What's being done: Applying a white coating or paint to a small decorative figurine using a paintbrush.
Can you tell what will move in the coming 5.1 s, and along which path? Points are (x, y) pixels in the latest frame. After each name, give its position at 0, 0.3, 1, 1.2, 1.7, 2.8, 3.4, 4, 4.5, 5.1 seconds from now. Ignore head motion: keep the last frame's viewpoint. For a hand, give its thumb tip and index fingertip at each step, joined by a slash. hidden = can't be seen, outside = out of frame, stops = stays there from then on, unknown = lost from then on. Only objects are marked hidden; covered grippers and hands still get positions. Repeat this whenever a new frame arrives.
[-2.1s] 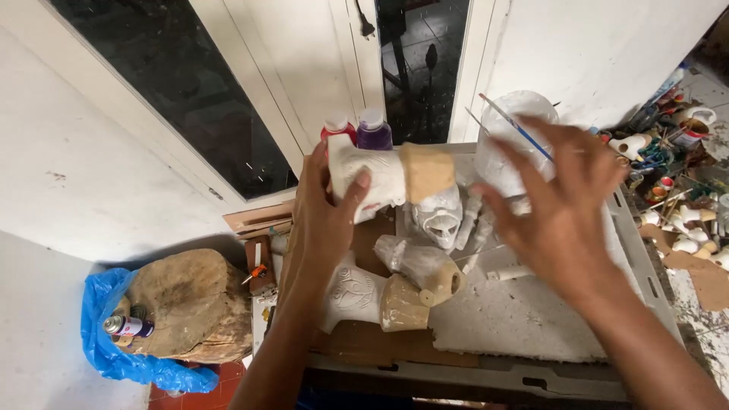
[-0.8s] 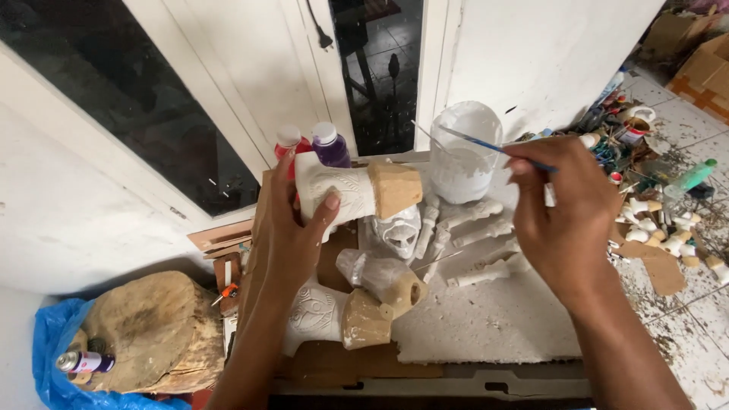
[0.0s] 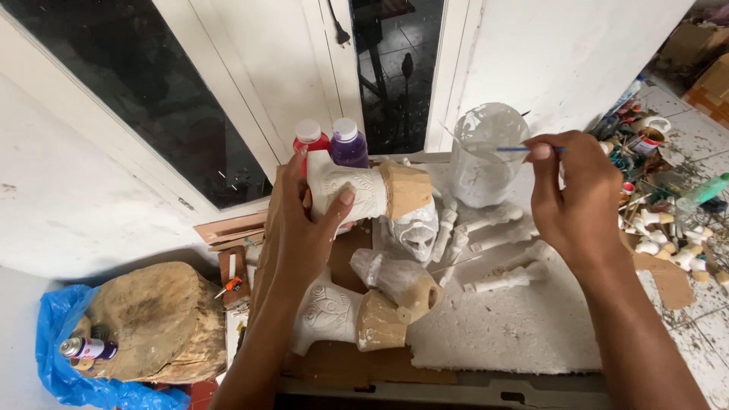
white carved figurine with tan end: (367, 191) (364, 194) (359, 189) (359, 190) (351, 188) (338, 185) stops
blue-handled paintbrush: (515, 149) (513, 150) (537, 143) (521, 144) (541, 151) (471, 211) (465, 214) (461, 215) (473, 202) (473, 208)
left hand: (347, 192)/(313, 152) (353, 195)/(310, 144) (351, 196)/(300, 149) (349, 196)/(303, 147) (351, 204)/(293, 148) (354, 204)/(290, 149) (352, 203)/(288, 151) (349, 202)/(288, 150) (350, 207)/(286, 149) (357, 212)/(296, 155)
right hand: (542, 142)/(533, 145) (538, 146)/(530, 150) (577, 140)/(557, 148) (548, 144)/(539, 148) (591, 155)/(569, 155) (511, 220)/(495, 214) (506, 216)/(492, 217) (500, 219)/(484, 218) (515, 214)/(498, 207) (518, 215)/(500, 212)

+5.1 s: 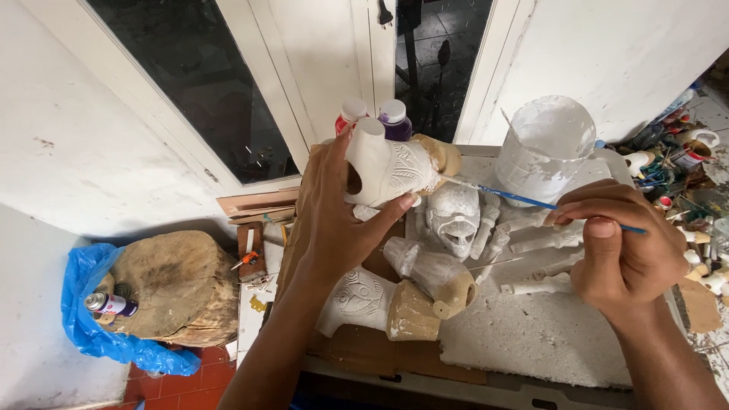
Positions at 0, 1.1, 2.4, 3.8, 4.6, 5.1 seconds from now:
blue-handled paintbrush: (542, 205) (547, 201) (546, 209) (533, 208) (536, 189) (539, 203)
right hand: (596, 217)/(570, 212) (601, 210)/(575, 206) (592, 215)/(574, 214) (580, 212)/(559, 212) (582, 206)/(561, 199) (597, 210)/(573, 208)

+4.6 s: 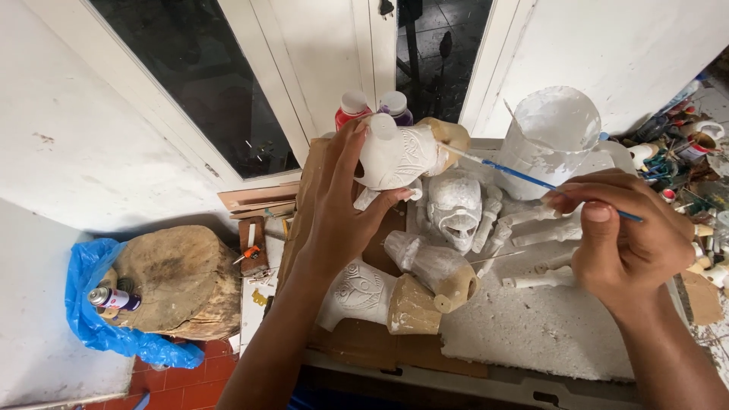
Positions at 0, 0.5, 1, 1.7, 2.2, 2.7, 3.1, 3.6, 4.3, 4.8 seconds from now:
white carved figurine with tan end: (407, 153) (408, 152) (409, 150) (416, 145) (425, 157) (438, 165) (437, 163) (428, 163) (417, 160) (414, 158)
blue-handled paintbrush: (540, 182) (544, 196) (554, 180) (543, 170) (554, 169) (536, 172) (530, 170) (515, 177) (617, 142) (610, 135)
left hand: (407, 190)/(367, 129) (408, 189)/(365, 127) (404, 188)/(359, 124) (413, 191)/(352, 117) (419, 208)/(372, 130) (417, 209)/(380, 135) (401, 187)/(365, 118) (384, 172)/(376, 130) (386, 168)/(370, 132) (378, 168)/(363, 132)
right hand: (588, 199)/(566, 191) (603, 203)/(579, 201) (616, 201)/(591, 188) (609, 190)/(582, 176) (640, 177)/(609, 148) (617, 175)/(587, 142) (611, 174)/(580, 145) (591, 179)/(555, 165) (664, 134)/(643, 136) (650, 120)/(626, 139)

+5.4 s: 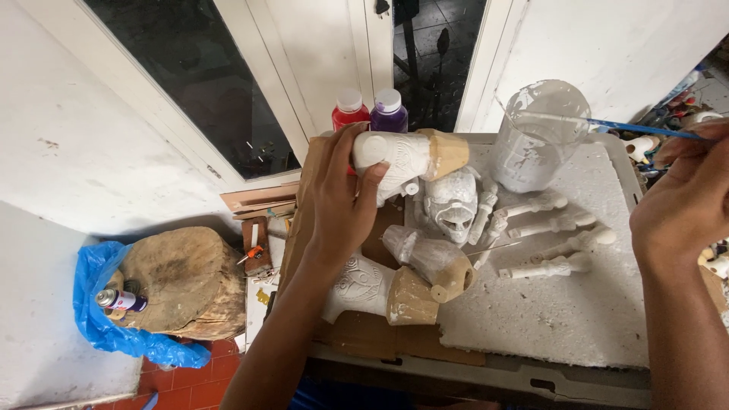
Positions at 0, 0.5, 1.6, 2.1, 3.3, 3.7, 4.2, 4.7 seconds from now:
white carved figurine with tan end: (408, 157) (402, 157) (391, 154) (391, 154) (391, 151) (393, 150) (400, 156) (398, 156)
blue-handled paintbrush: (621, 125) (528, 184) (501, 186) (508, 171) (520, 180) (519, 181) (543, 175) (540, 176)
left hand: (379, 161)/(363, 127) (383, 166)/(361, 127) (373, 159)/(351, 127) (370, 162)/(352, 127) (370, 169)/(359, 128) (378, 171)/(366, 134) (387, 178)/(384, 148) (386, 179)/(381, 146)
right hand: (723, 139)/(699, 142) (573, 197)/(560, 187) (536, 190)/(521, 193) (544, 187)/(529, 181) (552, 191)/(539, 184) (555, 190)/(536, 186) (584, 181)/(561, 178) (583, 180)/(561, 179)

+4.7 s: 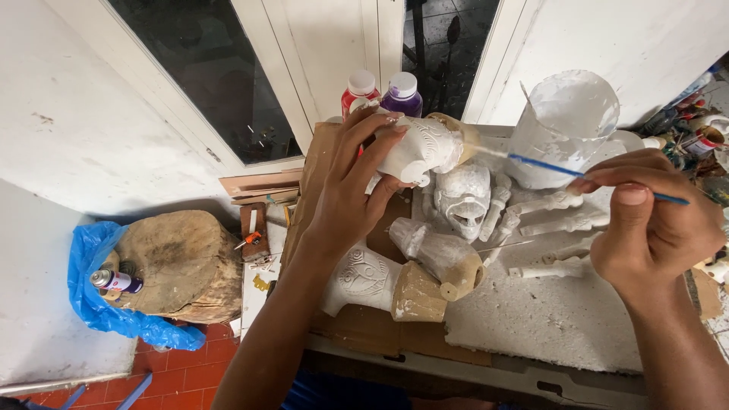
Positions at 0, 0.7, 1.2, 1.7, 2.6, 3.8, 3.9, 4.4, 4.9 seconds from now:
white carved figurine with tan end: (419, 145) (420, 142) (420, 135) (440, 145) (444, 139) (413, 122) (412, 122) (412, 129) (416, 133)
blue-handled paintbrush: (575, 173) (578, 176) (595, 152) (554, 114) (532, 107) (661, 111) (669, 118) (616, 125) (655, 140)
left hand: (405, 169)/(401, 133) (399, 174)/(398, 129) (391, 161)/(385, 126) (395, 173)/(395, 136) (383, 162)/(374, 96) (389, 146)/(352, 94) (386, 147)/(351, 96) (392, 151)/(350, 95) (399, 158)/(357, 100)
right hand: (627, 180)/(598, 178) (631, 180)/(603, 181) (646, 181)/(624, 158) (571, 178)/(560, 140) (538, 191)/(535, 152) outside/(706, 136) outside/(699, 142) (657, 114)/(633, 127) (719, 138)/(680, 145)

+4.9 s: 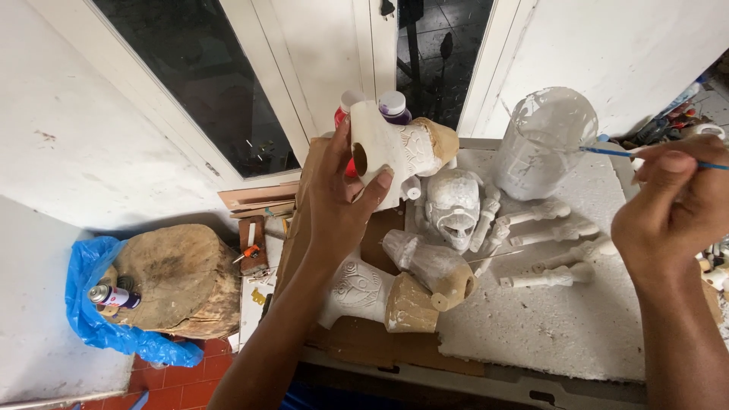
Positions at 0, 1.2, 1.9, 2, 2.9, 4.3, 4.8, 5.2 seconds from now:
blue-handled paintbrush: (627, 155) (547, 176) (544, 169) (540, 168) (548, 184) (548, 183) (556, 180) (552, 176)
left hand: (387, 175)/(346, 120) (388, 176)/(353, 121) (392, 180)/(356, 123) (391, 180)/(357, 123) (387, 178)/(354, 122) (377, 177)/(344, 120) (369, 160)/(354, 131) (380, 168)/(364, 137)
right hand: (683, 154)/(650, 159) (602, 188)/(580, 183) (597, 180)/(575, 177) (594, 181)/(569, 176) (601, 179)/(576, 186) (605, 181)/(582, 185) (611, 184)/(588, 181) (609, 186)/(585, 178)

